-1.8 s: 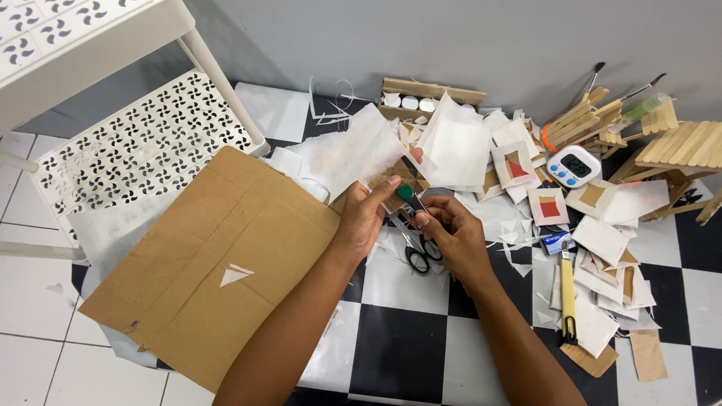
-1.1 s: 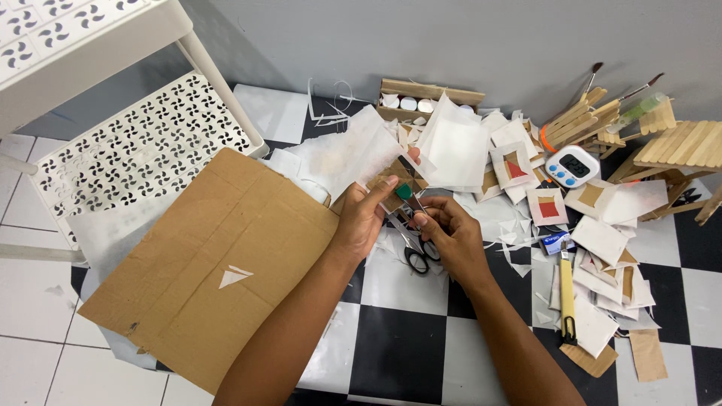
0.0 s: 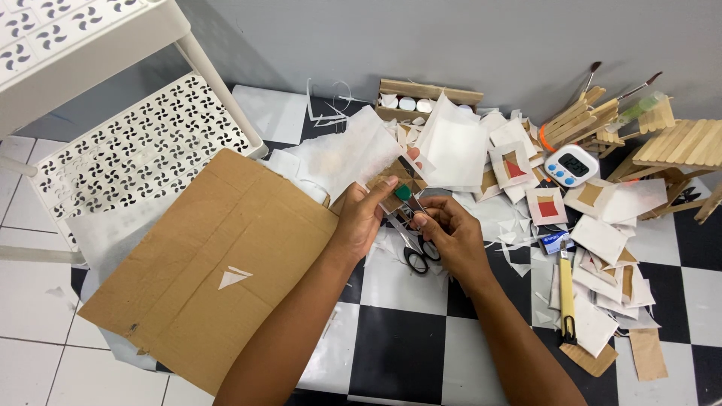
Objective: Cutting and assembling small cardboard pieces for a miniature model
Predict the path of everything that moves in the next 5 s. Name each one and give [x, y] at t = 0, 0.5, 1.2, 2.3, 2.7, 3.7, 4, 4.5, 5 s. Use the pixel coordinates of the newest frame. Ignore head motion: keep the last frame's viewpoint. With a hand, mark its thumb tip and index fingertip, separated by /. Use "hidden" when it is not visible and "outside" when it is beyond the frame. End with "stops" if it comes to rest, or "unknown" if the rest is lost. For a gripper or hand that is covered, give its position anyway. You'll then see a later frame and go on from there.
small green and metal stapler: [412, 203] [414, 204] [414, 206] [437, 199] [441, 203] stops
small paper-backed cardboard piece: [397, 185] [398, 182] [398, 183] [397, 192] [400, 197] [401, 203] stops
translucent white paper sheet: [347, 153] [349, 153] [347, 152] [358, 152] [364, 152] stops
left hand: [404, 175]/[404, 156] [422, 193]/[416, 174] [423, 186]/[425, 178] [411, 186]/[410, 181] [415, 191]/[399, 205] [423, 195]/[400, 204] [419, 195]/[404, 202] [415, 195]/[412, 195] [419, 190]/[401, 202]
right hand: [416, 215]/[416, 202] [418, 215]/[418, 202] [417, 215]/[417, 204] [445, 206]/[446, 189] [444, 204]/[443, 193] [445, 206]/[441, 199] stops

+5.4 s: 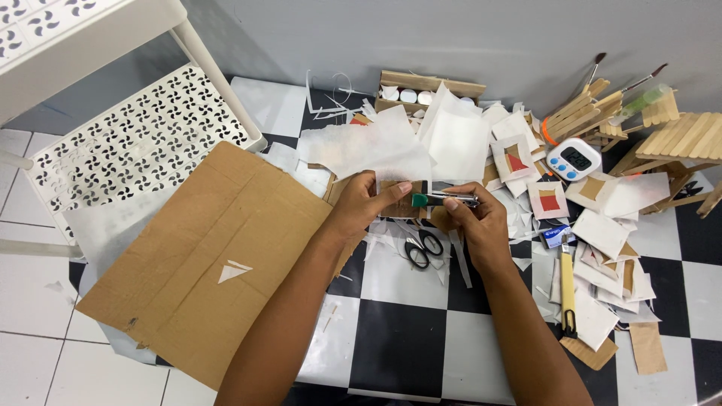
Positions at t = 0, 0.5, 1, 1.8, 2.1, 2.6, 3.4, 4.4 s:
small green and metal stapler: [442, 200] [442, 199] [441, 199] [453, 186] [462, 181] [458, 185] [429, 201] [425, 206]
small paper-backed cardboard piece: [402, 197] [402, 196] [401, 196] [395, 188] [398, 175] [408, 169] [420, 162] [421, 162]
left hand: [419, 181]/[399, 195] [421, 200]/[411, 202] [415, 200]/[413, 197] [394, 176]/[394, 168] [388, 163]/[387, 152] [390, 168]/[393, 160] [401, 171]/[398, 158] [400, 169]/[399, 166]
right hand: [447, 201]/[444, 194] [445, 200]/[443, 193] [445, 198]/[444, 190] [459, 193]/[456, 184] [467, 198]/[474, 184] [466, 194]/[452, 179] [420, 213]/[424, 193] [415, 215]/[424, 193]

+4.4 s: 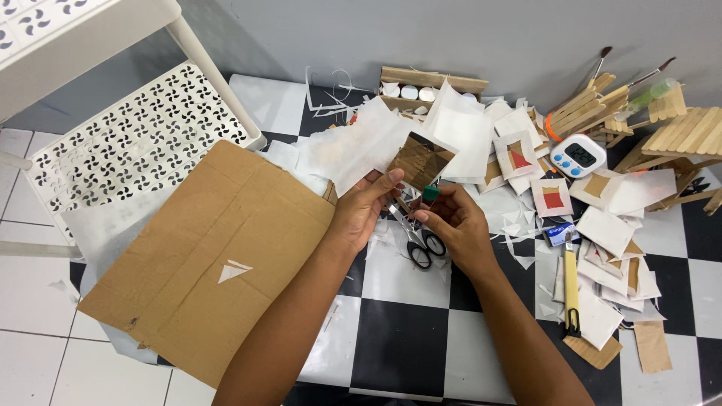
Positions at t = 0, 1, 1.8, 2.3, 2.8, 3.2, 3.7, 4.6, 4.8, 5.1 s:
small paper-backed cardboard piece: [422, 161] [449, 175] [458, 177] [458, 177] [458, 176] [458, 176] [459, 177] [447, 186] [445, 181] [435, 181]
translucent white paper sheet: [357, 144] [378, 151] [383, 155] [383, 156] [383, 155] [383, 155] [384, 157] [373, 164] [373, 161] [370, 154]
left hand: [400, 169]/[400, 165] [415, 184]/[420, 175] [426, 188]/[421, 174] [423, 189]/[421, 172] [422, 189]/[421, 169] [420, 192]/[422, 174] [425, 189]/[424, 166] [431, 206]/[431, 218] [442, 181]/[444, 197] [416, 173]/[421, 183]

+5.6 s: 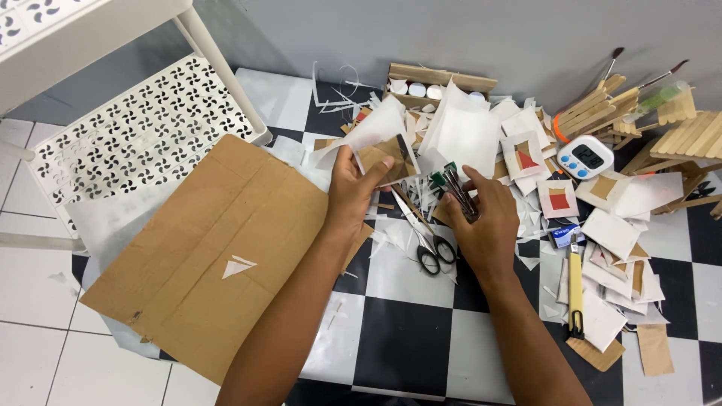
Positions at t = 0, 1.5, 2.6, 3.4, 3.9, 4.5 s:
small paper-backed cardboard piece: [386, 160] [385, 164] [406, 185] [406, 185] [412, 189] [416, 193]
translucent white paper sheet: [367, 133] [353, 144] [376, 144] stops
black-handled scissors: [426, 240] [490, 195] [479, 195] [470, 188] stops
left hand: [390, 159]/[372, 143] [388, 157]/[392, 151] [409, 179]/[413, 170] [411, 178]/[415, 172] [415, 185]/[421, 180] [419, 188]/[424, 183]
right hand: [447, 191]/[464, 168] [500, 229]/[491, 191] [493, 222]/[478, 196] [498, 201]/[476, 188] [488, 208]/[474, 192] [486, 204]/[471, 194]

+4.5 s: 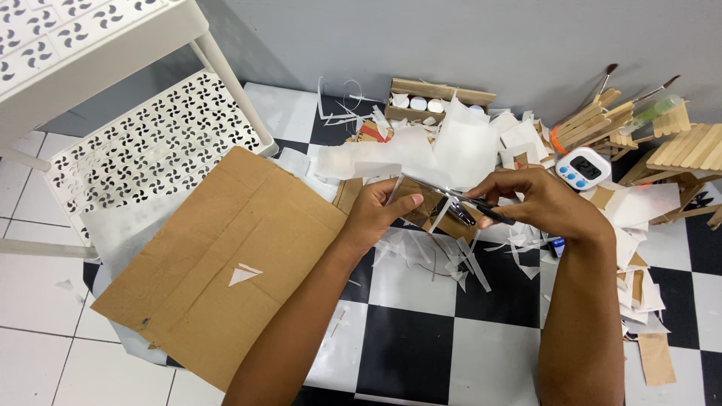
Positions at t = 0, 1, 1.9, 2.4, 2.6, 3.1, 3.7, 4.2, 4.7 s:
small green and metal stapler: [457, 210] [457, 210] [457, 210] [457, 210] [453, 207] [445, 201] [419, 185] [422, 165] [425, 170]
small paper-backed cardboard piece: [417, 203] [423, 210] [383, 161] [414, 167] [415, 176] [386, 152] [386, 151] [383, 148] [381, 146]
translucent white paper sheet: [375, 158] [360, 148] stops
black-handled scissors: [466, 200] [474, 196] [400, 259] stops
left hand: [420, 198]/[425, 193] [426, 206]/[432, 201] [387, 167]/[385, 168] [386, 174]/[384, 135] [405, 175]/[405, 161] [381, 161]/[382, 153] [380, 156]/[379, 152] stops
right hand: [486, 214]/[471, 204] [484, 219]/[472, 195] [417, 280]/[407, 253] [430, 183]/[431, 186] [431, 191]/[433, 192] [445, 221]/[457, 200] [425, 203]/[422, 188] [422, 183]/[420, 166] [421, 188]/[427, 165]

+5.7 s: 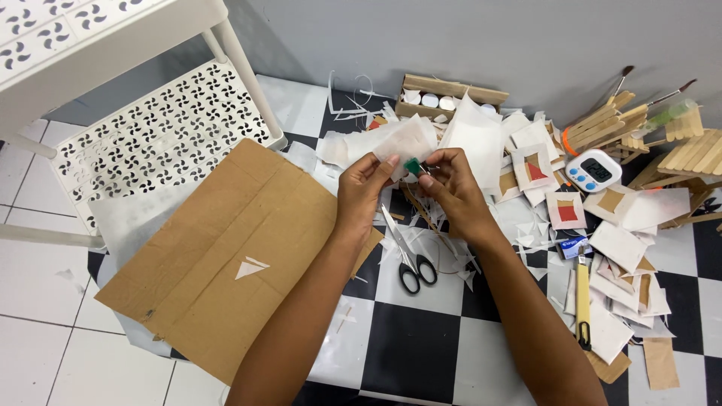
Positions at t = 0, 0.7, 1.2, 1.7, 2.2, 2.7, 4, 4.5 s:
small paper-backed cardboard piece: [403, 148] [409, 149] [417, 148] [422, 151] [424, 151] [423, 151] [410, 162] [410, 162]
left hand: [399, 155]/[401, 150] [399, 170]/[399, 158] [412, 170]/[405, 158] [414, 172]/[407, 161] [416, 172]/[409, 163] [417, 172]/[410, 163] [424, 181]/[413, 165] [426, 180]/[415, 168]
right hand: [422, 177]/[431, 162] [431, 176]/[424, 167] [436, 175]/[429, 168] [436, 177]/[433, 170] [435, 180]/[435, 171] [435, 180]/[435, 169] [419, 186]/[420, 177] [421, 187]/[421, 180]

